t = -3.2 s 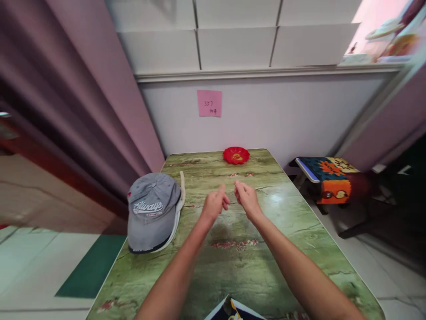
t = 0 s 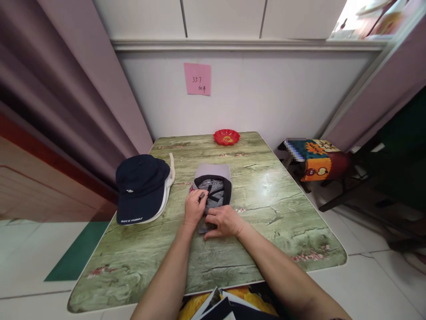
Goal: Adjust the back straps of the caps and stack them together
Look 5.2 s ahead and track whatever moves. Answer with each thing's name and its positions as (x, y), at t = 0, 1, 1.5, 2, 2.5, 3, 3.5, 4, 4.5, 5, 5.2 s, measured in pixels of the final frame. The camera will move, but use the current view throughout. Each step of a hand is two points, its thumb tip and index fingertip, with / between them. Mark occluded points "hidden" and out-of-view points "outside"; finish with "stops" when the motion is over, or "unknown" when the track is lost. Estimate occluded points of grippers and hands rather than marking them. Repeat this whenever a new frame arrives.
gray baseball cap: (213, 188) (212, 185) (210, 177) (210, 171) stops
left hand: (207, 194)/(209, 195) (203, 190)/(207, 192) (204, 183)/(207, 185) (208, 179)/(208, 177) (205, 175)/(203, 177) (212, 179)/(210, 173) (209, 177)/(208, 173) (207, 178)/(205, 173) (209, 180)/(208, 175) stops
right hand: (202, 238)/(208, 226) (220, 188)/(220, 190) (218, 180)/(217, 181) (213, 177)/(212, 178) (213, 175)/(212, 178) (214, 174)/(215, 178) (219, 172)/(217, 174) (237, 164)/(235, 166) (216, 173)/(217, 176) stops

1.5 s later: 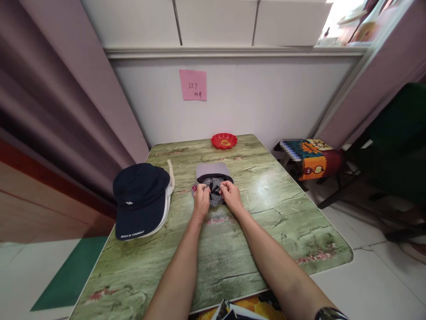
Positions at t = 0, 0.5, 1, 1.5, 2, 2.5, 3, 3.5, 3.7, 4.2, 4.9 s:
left hand: (207, 189)/(209, 191) (211, 185)/(210, 183) (208, 181)/(205, 183) (215, 185)/(212, 178) (211, 183)/(211, 179) (209, 184)/(207, 179) (212, 185)/(210, 181) stops
right hand: (221, 185)/(219, 186) (215, 182)/(214, 183) (215, 181)/(214, 183) (216, 179)/(218, 184) (222, 177)/(219, 179) (239, 168)/(237, 171) (218, 178)/(219, 181) (217, 179)/(218, 182) (216, 179)/(217, 183) (215, 181)/(217, 185) (215, 183)/(216, 185)

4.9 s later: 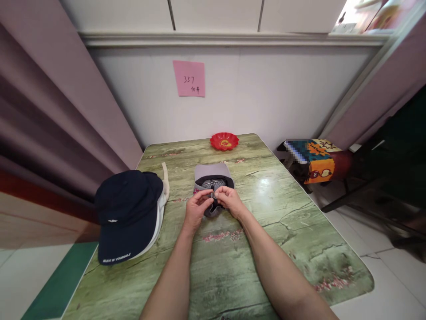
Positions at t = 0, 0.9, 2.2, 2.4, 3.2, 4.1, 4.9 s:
left hand: (214, 200)/(212, 192) (209, 197)/(211, 191) (200, 193)/(200, 196) (210, 196)/(211, 191) (207, 193)/(205, 194) (215, 201)/(210, 196) (215, 203)/(211, 198)
right hand: (215, 194)/(216, 196) (210, 199)/(210, 190) (212, 199)/(210, 192) (211, 199)/(209, 194) (213, 201)/(208, 187) (214, 195)/(215, 195) (215, 194)/(219, 197)

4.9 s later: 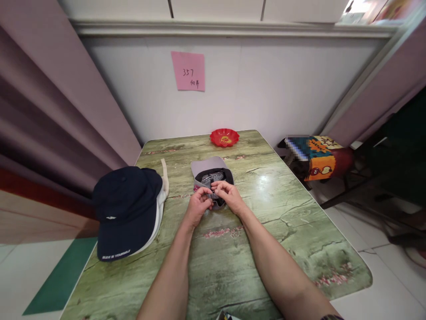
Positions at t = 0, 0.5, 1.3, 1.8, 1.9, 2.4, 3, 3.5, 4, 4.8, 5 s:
right hand: (215, 191)/(219, 194) (215, 188)/(216, 190) (215, 190)/(218, 192) (214, 193)/(219, 193) (214, 194)/(219, 194) (214, 192)/(218, 193) (214, 190)/(216, 191) (216, 189)/(214, 191) (215, 191)/(216, 192) (210, 200)/(210, 190) (212, 198)/(209, 191)

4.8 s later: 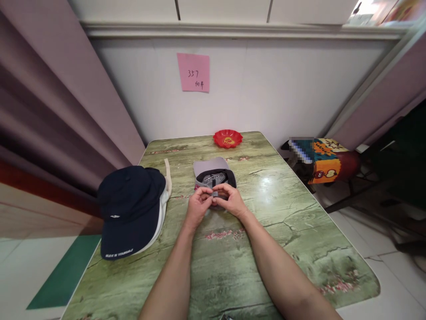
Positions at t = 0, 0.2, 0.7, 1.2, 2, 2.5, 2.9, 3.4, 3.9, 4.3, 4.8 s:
left hand: (215, 198)/(211, 193) (214, 197)/(211, 193) (213, 193)/(211, 197) (210, 193)/(209, 196) (207, 192)/(206, 196) (213, 193)/(215, 190) (212, 198)/(207, 190) (214, 196)/(213, 187) stops
right hand: (213, 201)/(214, 191) (215, 199)/(212, 192) (215, 197)/(213, 191) (215, 198)/(213, 191) (214, 196)/(213, 190) stops

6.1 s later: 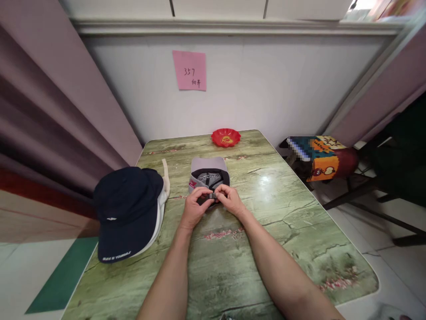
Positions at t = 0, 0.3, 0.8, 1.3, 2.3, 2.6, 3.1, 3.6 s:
left hand: (213, 199)/(212, 194) (213, 199)/(212, 193) (213, 198)/(213, 193) (212, 197)/(211, 191) (210, 194)/(207, 195) (209, 193)/(207, 196) (209, 195)/(208, 186) (210, 199)/(209, 198)
right hand: (216, 195)/(216, 197) (216, 195)/(214, 196) (214, 194)/(214, 196) (212, 197)/(211, 189) (210, 198)/(209, 188) (210, 197)/(210, 191) (211, 197)/(208, 189) (213, 195)/(214, 198)

